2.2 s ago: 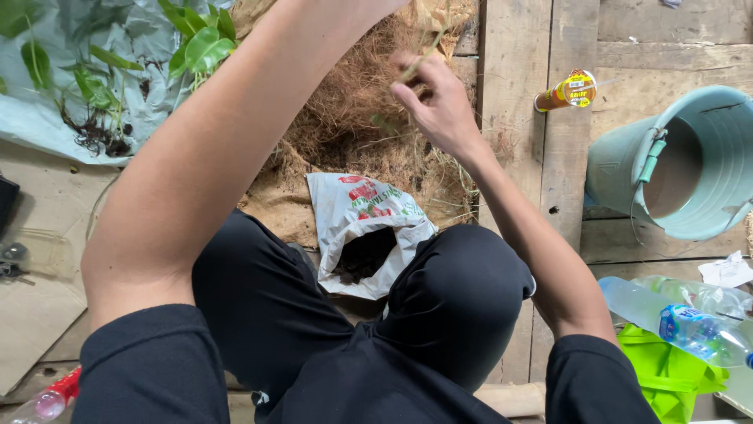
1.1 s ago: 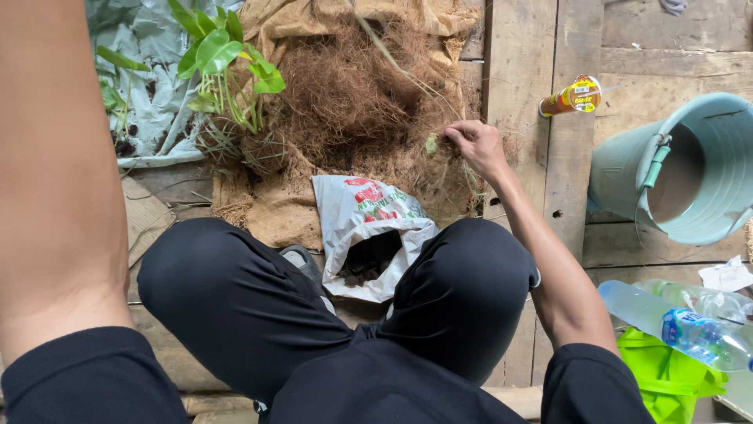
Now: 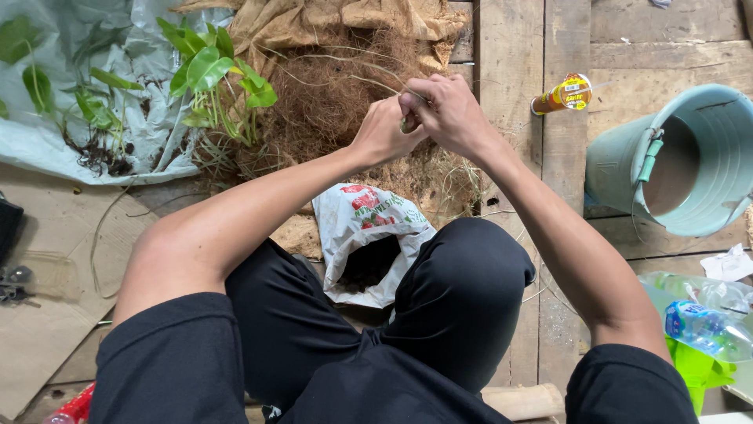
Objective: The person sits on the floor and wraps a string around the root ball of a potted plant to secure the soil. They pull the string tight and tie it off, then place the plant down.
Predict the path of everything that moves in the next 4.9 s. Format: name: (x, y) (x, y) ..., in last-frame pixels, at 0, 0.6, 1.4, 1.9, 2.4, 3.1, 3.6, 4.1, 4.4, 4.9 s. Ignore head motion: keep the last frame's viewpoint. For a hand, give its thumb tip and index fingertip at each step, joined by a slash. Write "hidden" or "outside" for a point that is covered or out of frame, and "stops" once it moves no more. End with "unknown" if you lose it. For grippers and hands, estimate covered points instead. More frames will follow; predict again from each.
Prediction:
long strand of pale twine: (371, 68) (394, 74) (452, 63) (424, 80) (392, 100) (600, 118) (497, 165) (497, 165) hidden hidden
thin loose piece of twine: (544, 283) (544, 283) (544, 283) (544, 283) (544, 283) (544, 283) (544, 283) (544, 283) (542, 216) (564, 217)
left hand: (420, 129)/(409, 123) (415, 135)/(409, 135) outside/(425, 23) unknown
right hand: (406, 99)/(411, 108) (439, 110)/(434, 123) (463, 93)/(458, 113) (740, 24)/(712, 50) (573, 44)/(560, 67) (623, 135)/(612, 143) (553, 210)/(565, 192) (495, 207)/(513, 160) (481, 197)/(501, 176) (506, 170)/(510, 169)

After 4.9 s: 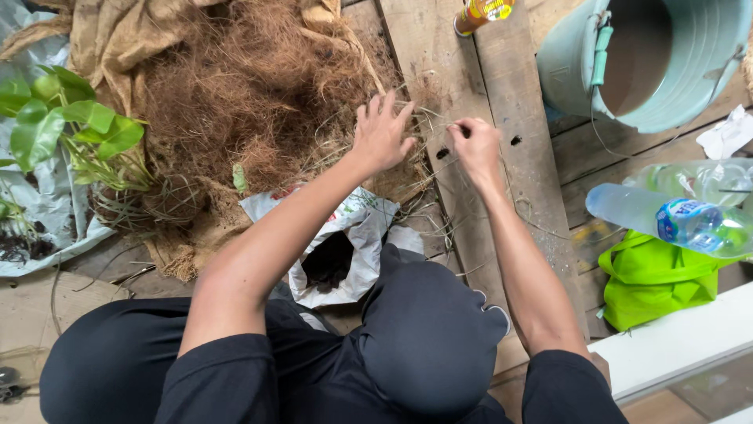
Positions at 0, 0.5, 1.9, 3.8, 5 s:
tangled bundle of pale twine: (347, 144) (383, 134) (405, 84) (336, 107) (283, 55)
thin loose piece of twine: (508, 183) (520, 217) (489, 220) stops
left hand: (411, 142)/(410, 102) (376, 133)/(375, 104) (383, 100)/(384, 109) (390, 142)/(396, 149) (270, 51)/(287, 61)
right hand: (449, 124)/(455, 121) (547, 238)/(562, 231) (401, 123)/(404, 115) (405, 35)/(425, 28) (546, 205)/(548, 227)

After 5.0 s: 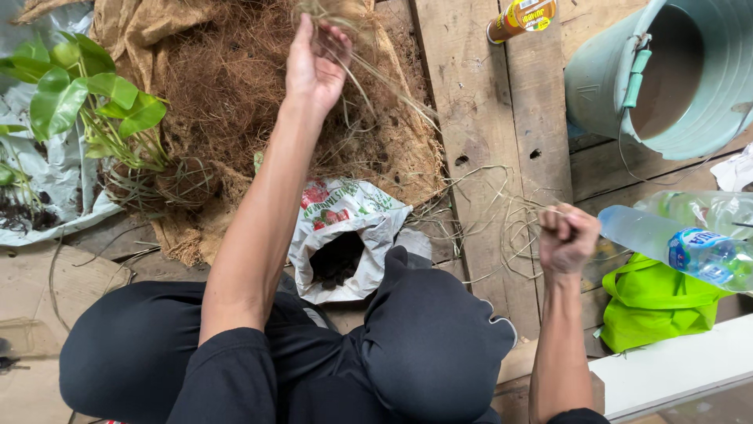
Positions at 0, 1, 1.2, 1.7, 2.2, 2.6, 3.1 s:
tangled bundle of pale twine: (327, 24) (269, 21) (277, 29) (390, 29) (310, 13) (285, 13) hidden
left hand: (306, 17)/(324, 30) outside outside (392, 43)/(382, 22) (311, 13)/(310, 1) outside unknown
right hand: (575, 216)/(572, 238) (718, 208)/(689, 229) (596, 211)/(596, 203) (415, 121)/(410, 127) (440, 202)/(435, 211) (497, 224)/(492, 237) (531, 252)/(533, 251)

